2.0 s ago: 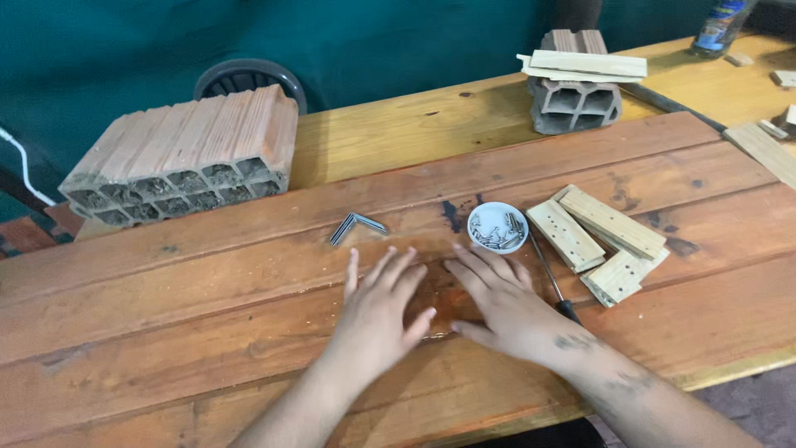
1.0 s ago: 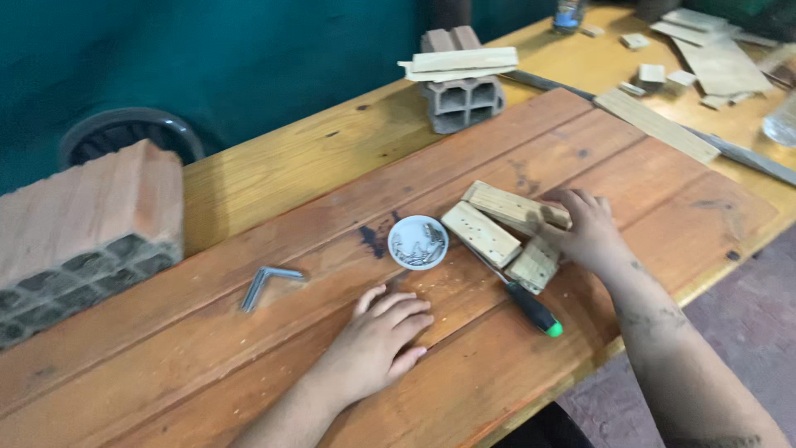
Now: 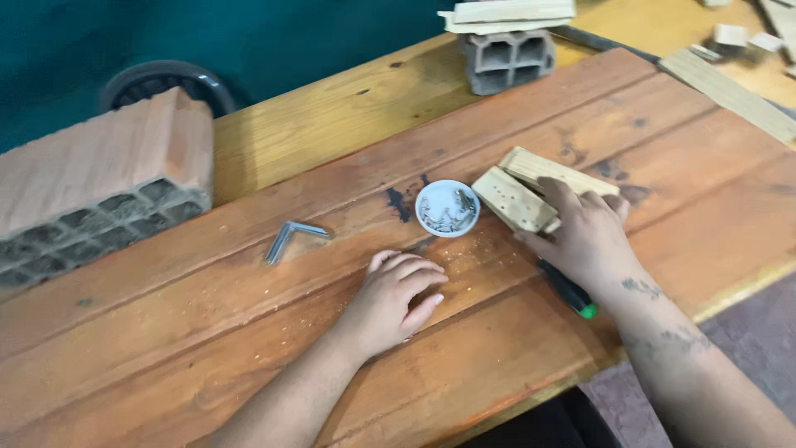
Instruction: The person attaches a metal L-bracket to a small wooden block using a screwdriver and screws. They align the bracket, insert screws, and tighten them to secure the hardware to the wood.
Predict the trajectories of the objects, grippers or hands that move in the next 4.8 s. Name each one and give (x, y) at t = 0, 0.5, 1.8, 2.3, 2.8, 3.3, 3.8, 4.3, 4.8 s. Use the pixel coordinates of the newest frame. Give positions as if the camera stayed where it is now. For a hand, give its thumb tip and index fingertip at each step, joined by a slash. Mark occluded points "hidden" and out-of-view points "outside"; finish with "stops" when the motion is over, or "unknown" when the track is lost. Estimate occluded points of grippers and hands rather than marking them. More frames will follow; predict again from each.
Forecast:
small wooden block with drilled holes: (514, 200) (482, 232) (360, 342) (357, 343) (360, 343) (359, 343) (360, 341) (357, 339) (354, 323)
metal L-bracket: (291, 227) (291, 227) (293, 228) (337, 252) (398, 344) (383, 340) (375, 330) (370, 325) (366, 320)
left hand: (440, 299)/(445, 282) (421, 285)/(414, 236) (342, 387)/(334, 331) (342, 381)/(332, 327) (344, 372)/(335, 312) (359, 365)/(352, 325) (346, 342)/(350, 331) (354, 365)/(347, 321) (349, 350)/(341, 323)
right hand: (526, 238)/(544, 181) (508, 269)/(521, 205) (326, 238)/(332, 230) (349, 235)/(345, 226) (357, 339)/(353, 341) (364, 328)/(362, 317) (400, 343)/(382, 340) (393, 342)/(371, 323) (379, 330)/(376, 310)

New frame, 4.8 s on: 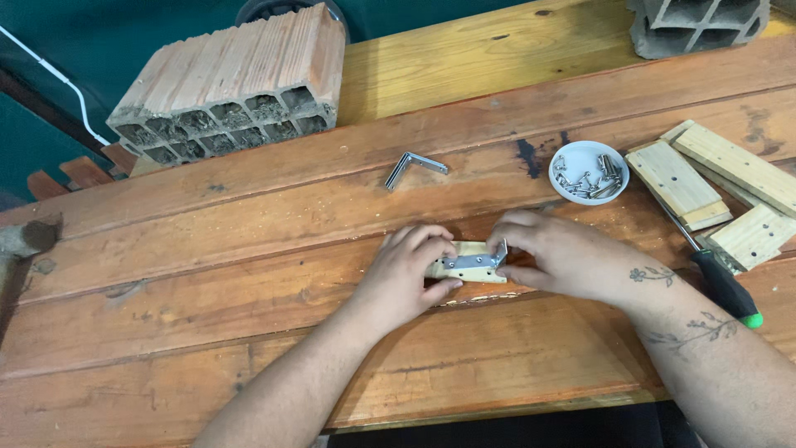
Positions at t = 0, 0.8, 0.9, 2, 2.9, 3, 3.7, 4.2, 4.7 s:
small wooden block with drilled holes: (465, 263) (465, 256) (466, 256) (468, 259) (469, 256) (468, 256) (468, 257) (468, 256) (446, 271)
metal L-bracket: (483, 261) (487, 271) (488, 271) (490, 273) (495, 269) (494, 270) (494, 270) (494, 268) (468, 273)
small metal screw: hidden hidden hidden hidden hidden hidden (571, 176) (537, 162) (460, 260)
right hand: (494, 274)/(493, 254) (505, 286)/(497, 259) (507, 285)/(498, 262) (509, 282)/(507, 267) (575, 181)/(576, 182) (576, 183)/(575, 186) (578, 185)/(578, 185) (547, 173)/(539, 155) (461, 261)/(457, 256)

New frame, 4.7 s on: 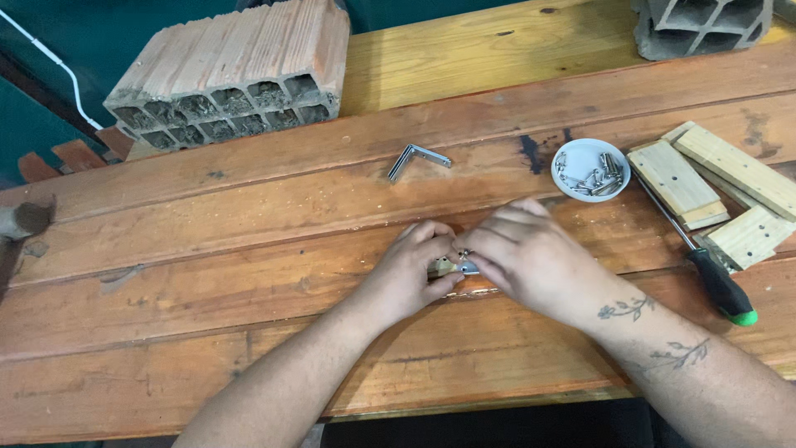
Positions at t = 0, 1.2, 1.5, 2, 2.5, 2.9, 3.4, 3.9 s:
right hand: (465, 254)/(461, 250) (462, 267)/(477, 268) stops

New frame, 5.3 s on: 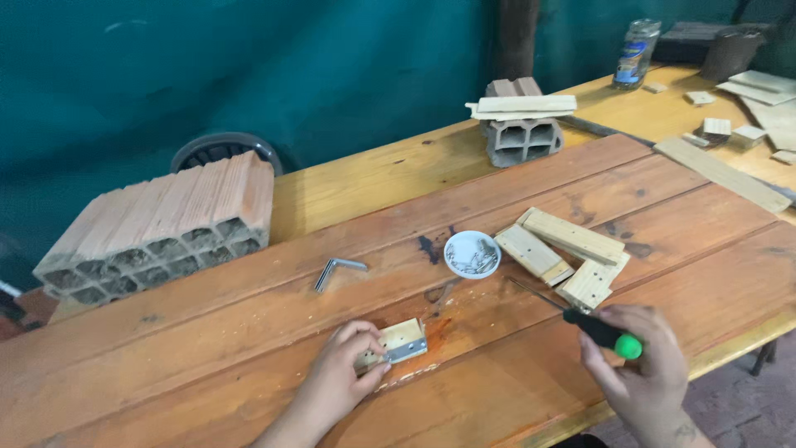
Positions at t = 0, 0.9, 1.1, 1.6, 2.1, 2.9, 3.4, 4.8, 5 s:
screwdriver with black and green handle: (577, 319) (390, 287) (402, 281) (357, 305) (349, 315) (351, 309) (353, 311) (333, 317) (338, 313)
left hand: (389, 364)/(380, 355) (381, 373)/(374, 361) stops
right hand: (585, 333)/(605, 312) (380, 263)/(381, 207) (397, 254)/(405, 198) (345, 302)/(355, 257) (342, 302)/(348, 261) (347, 290)/(347, 250) (342, 296)/(344, 251) (342, 309)/(315, 261) (343, 305)/(323, 255)

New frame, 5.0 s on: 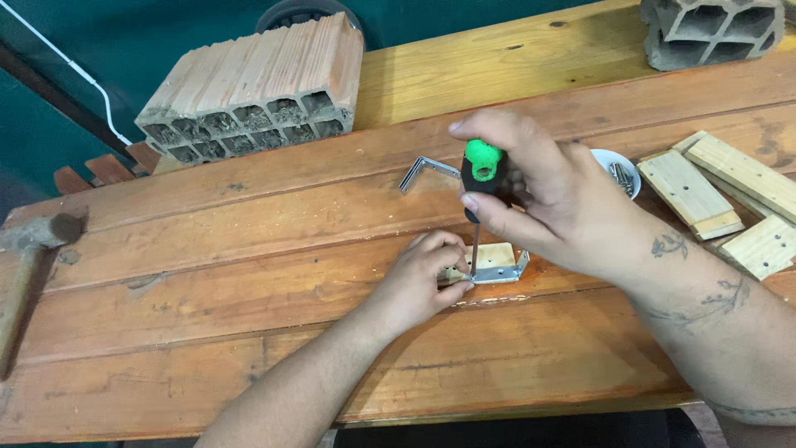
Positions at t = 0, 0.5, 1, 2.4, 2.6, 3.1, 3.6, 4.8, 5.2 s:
small wooden block with drilled holes: (480, 260) (479, 260) (479, 260) (480, 265) (481, 265) (482, 262) (480, 261) (455, 245) (452, 241)
screwdriver with black and green handle: (476, 209) (480, 198) (489, 197) (478, 217) (477, 221) (481, 206) (478, 199) (492, 203) (580, 288)
small metal screw: (474, 276) (473, 276) (472, 277) (473, 279) (473, 278) (473, 278) (473, 278) (454, 261) (453, 260)
left hand: (471, 287)/(466, 272) (471, 286)/(466, 273) (471, 287)/(464, 273) (474, 287)/(470, 267) (476, 289)/(469, 271) (475, 289)/(465, 274) (475, 286)/(465, 273) (451, 272)/(448, 224) (452, 265)/(451, 222)
right hand: (471, 201)/(461, 132) (459, 204)/(475, 122) (453, 203)/(483, 116) (473, 221)/(451, 162) (472, 219)/(450, 159) (466, 208)/(455, 142) (452, 204)/(457, 131) (489, 195)/(497, 140) (603, 328)/(618, 291)

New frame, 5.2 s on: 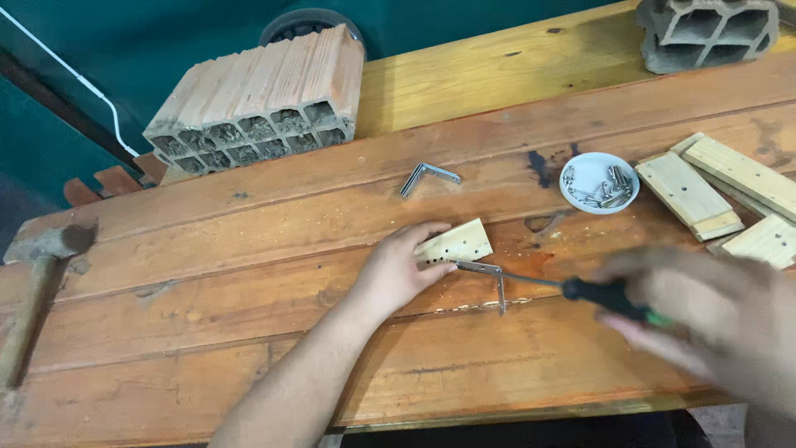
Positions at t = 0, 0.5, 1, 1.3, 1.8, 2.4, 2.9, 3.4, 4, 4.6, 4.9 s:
small wooden block with drilled holes: (453, 245) (446, 239) (442, 242) (430, 235) (427, 233) (409, 205) (408, 214) stops
metal L-bracket: (491, 269) (479, 262) (474, 247) (457, 237) (452, 232) (433, 199) (428, 211) (429, 210) (434, 212) (437, 212) (440, 207)
screwdriver with black and green handle: (577, 289) (584, 313) (608, 269) (582, 319) (558, 308) (544, 269) (539, 269) (537, 269) (538, 272) (523, 267) (538, 265)
small metal screw: (454, 264) (442, 258) (440, 256) (438, 255) (434, 254) (419, 223) (416, 236) (416, 237) (415, 237) (414, 235) (418, 232)
left hand: (453, 269)/(451, 226) (438, 249)/(444, 233) (442, 265)/(441, 248) (432, 251)/(427, 249) (428, 252)/(418, 242) (411, 222)/(400, 218) (408, 232)/(400, 222) (409, 233)/(400, 224) (407, 211)/(398, 230) (404, 210)/(398, 228) (402, 217)/(410, 220)
right hand: (601, 328)/(613, 290) (603, 344)/(582, 303) (627, 283)/(606, 255) (591, 337)/(573, 292) (572, 323)/(546, 297) (554, 281)/(526, 259) (549, 272)/(520, 262) (545, 275)/(518, 261) (540, 283)/(518, 260) (534, 283)/(518, 261) (547, 282)/(524, 248)

